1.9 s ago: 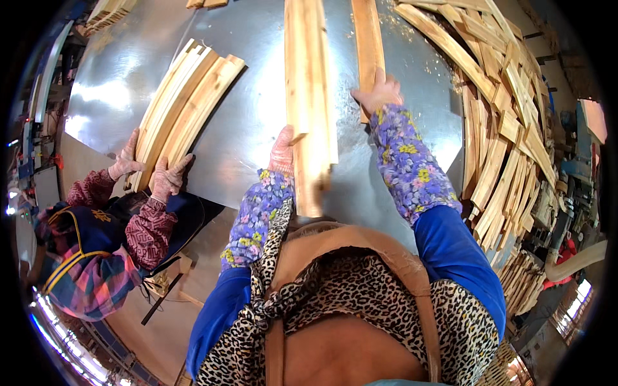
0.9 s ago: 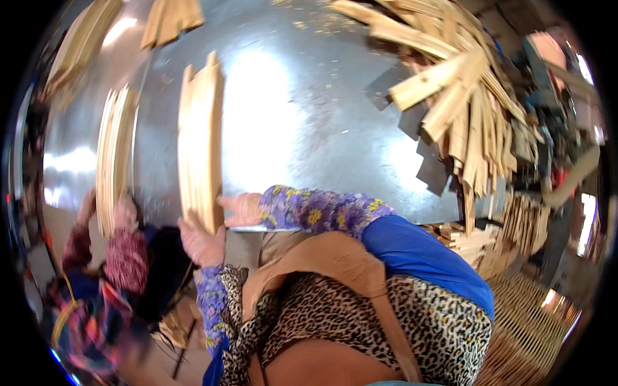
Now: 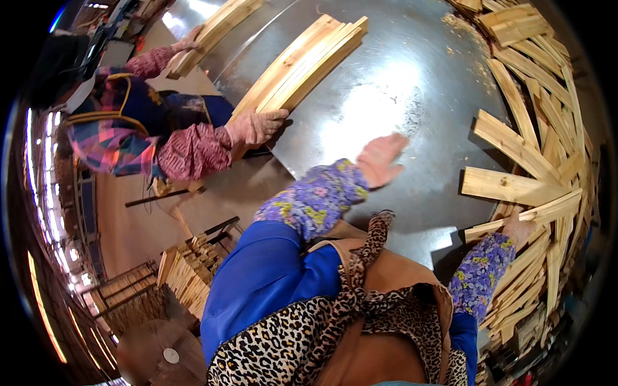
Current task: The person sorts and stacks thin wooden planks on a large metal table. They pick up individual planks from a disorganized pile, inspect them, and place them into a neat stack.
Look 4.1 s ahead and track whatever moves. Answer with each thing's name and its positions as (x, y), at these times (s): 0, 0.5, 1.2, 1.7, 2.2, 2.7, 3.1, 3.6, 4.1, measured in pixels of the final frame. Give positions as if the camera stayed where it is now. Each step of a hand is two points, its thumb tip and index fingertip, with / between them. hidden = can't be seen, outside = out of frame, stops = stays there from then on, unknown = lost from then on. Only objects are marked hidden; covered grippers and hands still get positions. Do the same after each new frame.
bundle of wooden planks: (526, 216) (442, 144) (442, 132) (395, 112) (407, 126) (429, 119) (434, 117) (408, 106) (398, 137)
thin wooden plank: hidden (508, 177) (473, 143) (473, 143) (452, 149) hidden hidden hidden hidden
thin wooden plank: hidden (517, 100) (517, 100) (517, 100) (517, 100) (517, 100) (517, 100) (486, 133) (444, 161)
left hand: (398, 165)/(399, 138) (437, 177)/(433, 173) (415, 165)/(411, 129) (385, 104)/(391, 116) (394, 113)/(413, 140) (412, 104)/(435, 133) (417, 113)/(441, 132) (382, 94)/(403, 113) (374, 125)/(407, 143)
right hand: (512, 201)/(526, 209) (465, 178)/(472, 178) (454, 184)/(457, 178) (484, 178)/(489, 180) (447, 152)/(449, 151) (504, 149)/(510, 161) (499, 112)/(510, 109) (472, 183)/(501, 172) (450, 162)/(442, 154)

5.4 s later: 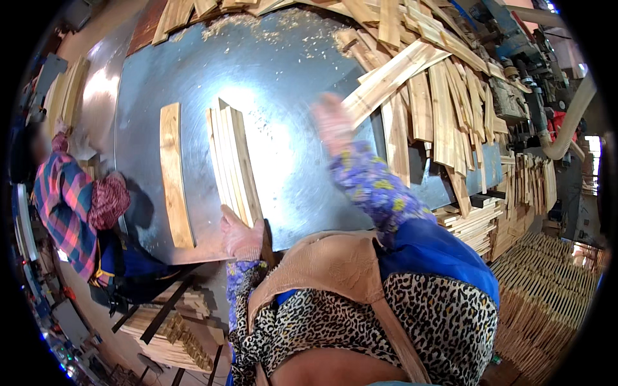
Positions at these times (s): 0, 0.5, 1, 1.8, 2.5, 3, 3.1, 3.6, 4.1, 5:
bundle of wooden planks: (235, 164) (265, 140) (278, 140) (249, 169) (252, 177) (237, 166) (235, 168) (211, 185) (150, 200) (114, 201)
thin wooden plank: (386, 82) (357, 122) (305, 116) hidden hidden hidden hidden hidden hidden hidden
thin wooden plank: hidden hidden hidden (235, 141) (216, 169) (191, 183) (189, 185) (186, 189) (148, 191) hidden
bundle of wooden planks: hidden hidden hidden hidden (343, 77) (343, 77) (343, 77) (343, 77) (343, 77) (263, 102)
thin wooden plank: hidden hidden hidden hidden (271, 54) (271, 54) (271, 54) (271, 54) (271, 54) (311, 79)
left hand: (258, 221)/(219, 207) (270, 192)/(238, 168) (287, 211)/(255, 177) (258, 205)/(247, 203) (227, 222)/(217, 220) (206, 237)/(202, 233) (205, 239)/(200, 235) (199, 245)/(198, 238) (188, 231)/(168, 228) (268, 163)/(244, 147)
right hand: (325, 105)/(323, 96) (312, 155)/(326, 150) (280, 127)/(295, 114) (268, 181)/(272, 162) (270, 173)/(277, 150) (254, 182)/(263, 154) (253, 183)/(262, 153) (230, 196)/(245, 160) (215, 155)/(227, 152) (310, 107)/(326, 83)

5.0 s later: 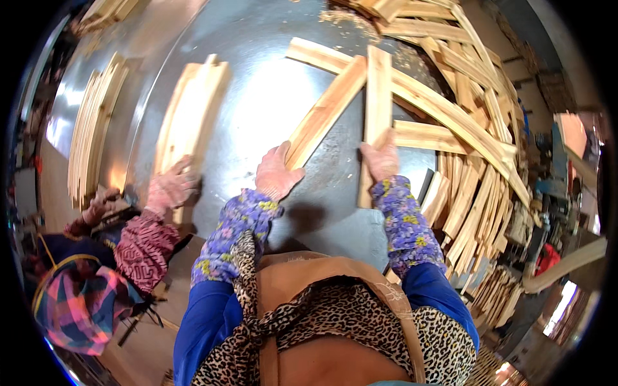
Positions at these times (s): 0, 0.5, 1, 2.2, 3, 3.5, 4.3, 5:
bundle of wooden planks: (323, 114) (295, 133) (284, 139) (263, 144) (265, 135) (275, 124) (283, 126) (229, 112)
thin wooden plank: (439, 138) (406, 136) (351, 174) hidden hidden hidden hidden hidden
thin wooden plank: hidden (391, 105) (391, 105) (391, 105) (333, 108) hidden hidden hidden
thin wooden plank: (333, 60) (333, 60) (333, 60) (333, 60) (333, 60) (341, 71) hidden hidden
thin wooden plank: hidden hidden (482, 155) (434, 150) hidden hidden hidden hidden
left hand: (301, 170)/(288, 144) (273, 175)/(280, 169) (260, 173)/(297, 175) (274, 187)/(267, 173) (267, 210)/(230, 179) (275, 203)/(253, 167) (260, 145)/(265, 147) (216, 175)/(196, 143)
right hand: (362, 143)/(385, 130) (409, 125)/(422, 104) (330, 186)/(335, 148) (429, 162)/(431, 127) (366, 143)/(382, 120) (375, 104)/(389, 80) (288, 150)/(290, 152) (386, 209)/(411, 205)

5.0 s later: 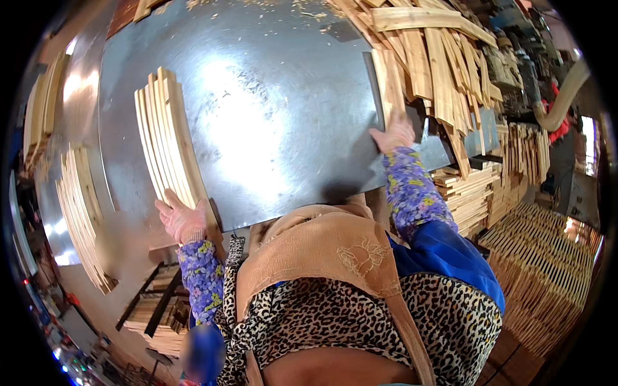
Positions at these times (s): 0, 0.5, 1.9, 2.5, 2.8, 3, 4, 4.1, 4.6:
bundle of wooden planks: (169, 145) (160, 175) (190, 150) (131, 172) stops
thin wooden plank: (389, 92) (298, 110) (275, 110) (179, 186) (179, 186) (179, 186) hidden hidden hidden
thin wooden plank: hidden hidden hidden outside outside outside (354, 67) stops
left hand: (200, 204)/(163, 192) (291, 146)/(296, 145) (228, 187)/(213, 162) (244, 161)/(226, 149) (305, 67)/(290, 63) (334, 6)/(326, 12) (336, 96)/(329, 84) (309, 105)/(296, 86) (264, 132)/(247, 115)
right hand: (374, 130)/(396, 112) (306, 118)/(299, 126) (285, 127)/(280, 115) (254, 165)/(247, 150) outside outside (345, 46)/(341, 32) (326, 13)/(326, 9) outside

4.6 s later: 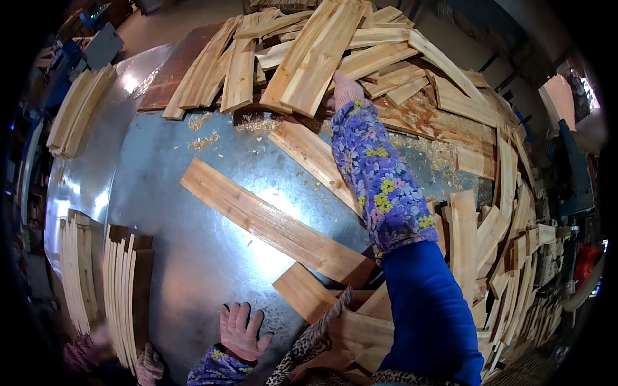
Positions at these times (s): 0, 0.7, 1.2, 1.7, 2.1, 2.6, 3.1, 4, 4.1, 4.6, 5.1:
thin wooden plank: (392, 332) (392, 332) (392, 332) (402, 316) (405, 296) (412, 312) stops
thin wooden plank: (372, 61) (400, 260) outside (256, 313) hidden hidden hidden hidden hidden hidden hidden
thin wooden plank: hidden hidden hidden hidden (346, 323) (270, 325) (264, 332) (243, 382) (239, 381) outside outside
thin wooden plank: (343, 268) (343, 268) (343, 268) (343, 268) (343, 268) (364, 309) (286, 378) (272, 364) (270, 361) hidden hidden
thin wooden plank: hidden hidden hidden hidden hidden hidden outside (304, 377) (299, 373) (272, 351) (277, 343)
left hand: (272, 336)/(259, 312) (268, 324)/(258, 307) (276, 327)/(295, 308) (263, 308)/(279, 285) (301, 241)/(306, 216) (272, 339)/(272, 327) (269, 352)/(266, 340) (240, 358)/(260, 349) (235, 354)/(257, 348) (248, 364)/(241, 331) (274, 374)/(249, 333)
right hand: (336, 72)/(332, 77) (412, 296)/(387, 277) outside/(291, 351) (407, 339)/(430, 302) (401, 342)/(425, 307) (325, 330)/(358, 304) outside/(274, 380) (314, 372)/(306, 348) (308, 369)/(302, 344) (270, 352)/(279, 328) (267, 342)/(277, 322)

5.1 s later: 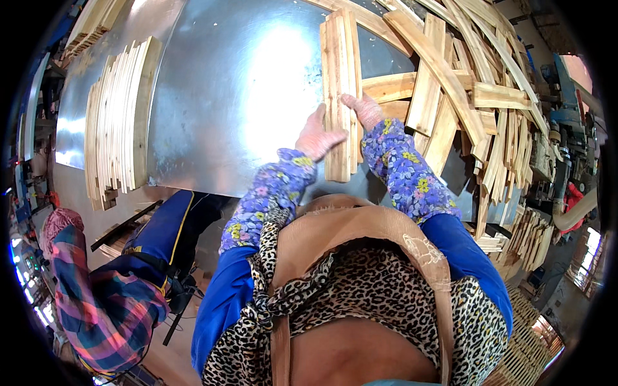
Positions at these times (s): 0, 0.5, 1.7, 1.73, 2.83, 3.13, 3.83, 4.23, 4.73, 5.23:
thin wooden plank: (336, 96) (256, 88) (242, 26) (242, 26) (242, 26) (242, 26) hidden hidden hidden hidden
thin wooden plank: (353, 92) (363, 107) (274, 36) (265, 21) hidden hidden hidden hidden hidden hidden
bundle of wooden planks: hidden hidden (446, 87) (446, 87) (381, 48) (338, 63) (323, 78) (274, 54) (267, 64) (232, 66)
thin wooden plank: hidden hidden hidden hidden (397, 94) (374, 89) hidden hidden hidden hidden
thin wooden plank: hidden hidden hidden hidden (436, 60) (436, 60) (423, 89) (363, 84) (376, 10) (376, 10)
thin wooden plank: (362, 17) (362, 17) (362, 17) (362, 17) (362, 17) (362, 17) (362, 17) (362, 17) (326, 11) (289, 27)
left hand: (345, 135)/(318, 105) (267, 149)/(244, 123) (267, 105)/(250, 82) (255, 85)/(238, 66) (332, 88)/(352, 94) (304, 107)/(322, 108) (289, 150)/(293, 143) (261, 126)/(272, 129) (262, 139)/(250, 126) (245, 152)/(222, 137)
right hand: (342, 96)/(343, 93) (372, 106)/(356, 103) (319, 115)/(324, 103) (337, 111)/(342, 101) (402, 114)/(398, 111) (358, 126)/(359, 118) (409, 138)/(415, 120) (338, 168)/(337, 147) (365, 66)/(385, 50) (314, 91)/(303, 92)

